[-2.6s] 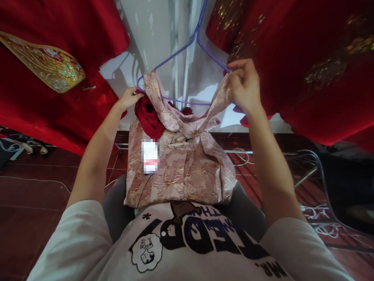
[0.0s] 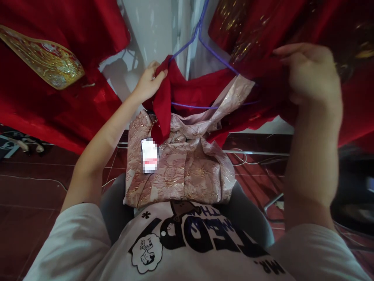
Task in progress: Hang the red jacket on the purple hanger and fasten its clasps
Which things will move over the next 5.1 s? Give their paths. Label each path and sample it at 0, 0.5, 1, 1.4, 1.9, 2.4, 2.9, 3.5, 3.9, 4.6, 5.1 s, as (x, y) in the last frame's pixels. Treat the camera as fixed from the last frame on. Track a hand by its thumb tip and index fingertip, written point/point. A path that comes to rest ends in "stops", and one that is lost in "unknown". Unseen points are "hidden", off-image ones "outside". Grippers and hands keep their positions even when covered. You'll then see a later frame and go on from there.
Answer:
red jacket with pearl clasps: (196, 94) (192, 100) (195, 92) (194, 95) (192, 86) (190, 95) stops
purple hanger: (200, 69) (193, 63) (201, 66) (193, 64) (197, 66) (197, 45) stops
pink brocade dress: (181, 158) (181, 162) (182, 160) (180, 170) stops
left hand: (172, 68)/(159, 78) (171, 68)/(164, 83) (176, 75)/(170, 85) (170, 76)/(166, 85) (151, 78)/(148, 87) (189, 99)/(186, 102) (186, 107)/(180, 106) (187, 109)/(185, 104) (187, 109)/(186, 106) (178, 116)/(185, 109) (164, 126)/(167, 120)
right hand: (284, 64)/(265, 53) (213, 65)/(200, 58) (240, 101)/(243, 93) (192, 92)/(195, 83) (224, 79)/(229, 77) (185, 93)/(191, 90) (189, 102)/(190, 95) (190, 101)/(189, 96) (186, 103)/(192, 96) (195, 123)/(198, 101) (214, 109)/(221, 95)

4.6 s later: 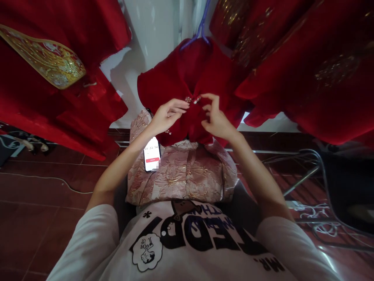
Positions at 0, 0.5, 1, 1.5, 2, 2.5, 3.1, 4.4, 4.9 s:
left hand: (180, 114)/(187, 107) (165, 125)/(169, 118) (166, 122)/(169, 115) (166, 120)/(168, 115) (166, 116)/(169, 114) (165, 133)/(171, 132) (166, 133)/(169, 132) stops
right hand: (197, 121)/(199, 99) (217, 107)/(224, 92) (175, 118)/(177, 113) (171, 117)/(174, 112) (174, 115)/(173, 110) (183, 134)/(182, 131) (183, 140)/(187, 135) (172, 139)/(169, 136) (170, 140)/(167, 135)

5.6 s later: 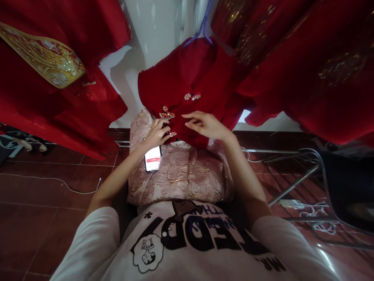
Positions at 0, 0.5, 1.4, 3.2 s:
left hand: (170, 135)/(169, 133) (172, 130)/(171, 131) (169, 109)/(169, 111) (187, 95)/(185, 97)
right hand: (185, 125)/(179, 118) (185, 124)/(181, 116) (189, 123)/(184, 117) (185, 76)/(191, 62)

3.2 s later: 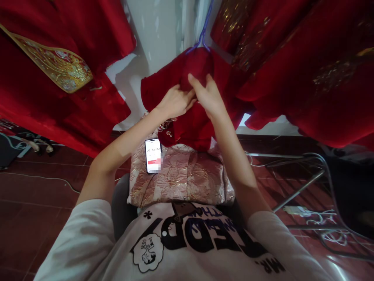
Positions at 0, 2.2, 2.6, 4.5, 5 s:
red jacket with pearl clasps: (192, 98) (150, 121) stops
pink brocade dress: (182, 173) (184, 157) stops
left hand: (188, 100)/(187, 101) (145, 96)/(144, 103) (154, 104)/(153, 104) (136, 87)/(139, 94) (137, 89)/(138, 95)
right hand: (186, 82)/(192, 69) (254, 97)/(251, 97) (244, 113)/(244, 108) unknown

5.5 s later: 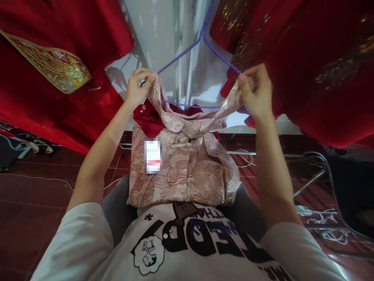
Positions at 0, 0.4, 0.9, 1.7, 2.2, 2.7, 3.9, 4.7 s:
red jacket with pearl clasps: (148, 119) (151, 121) (147, 110) (167, 97) (183, 96) (200, 91) (189, 86) (194, 94)
purple hanger: (200, 73) (199, 72) (198, 73) (200, 73) (202, 72) (201, 70) (197, 67) (199, 48)
pink brocade dress: (183, 158) (183, 157) (184, 159) (184, 159) (183, 160) (183, 160) (183, 173) (183, 173)
left hand: (153, 72)/(151, 78) (150, 114)/(147, 102) (141, 68)/(132, 74) (174, 69)/(164, 77) (172, 75)/(162, 81) (170, 73)/(161, 79) (167, 85)/(159, 85) (191, 101)/(190, 95)
right hand: (238, 78)/(240, 80) (237, 78)/(240, 81) (236, 82)/(240, 86) (195, 96)/(196, 98) unknown

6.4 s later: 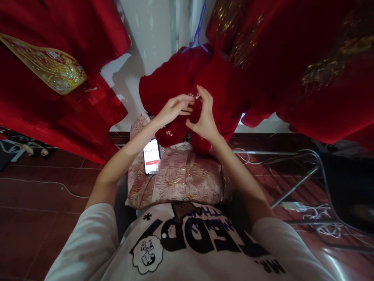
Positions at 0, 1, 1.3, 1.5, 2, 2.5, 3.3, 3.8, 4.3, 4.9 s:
left hand: (190, 101)/(194, 102) (167, 123)/(170, 116) (167, 123)/(171, 114) (165, 120)/(168, 113) (165, 120)/(168, 112) (166, 115)/(167, 112) (166, 136)/(172, 134) (166, 133)/(168, 135) (170, 138)/(172, 137) (170, 137)/(171, 138)
right hand: (183, 118)/(191, 89) (193, 134)/(195, 123) (177, 128)/(174, 122) (174, 120)/(171, 109) (173, 115)/(173, 106) (173, 113)/(169, 106) (181, 132)/(178, 133) (188, 137)/(183, 134) (184, 137)/(182, 136) (176, 136)/(175, 135)

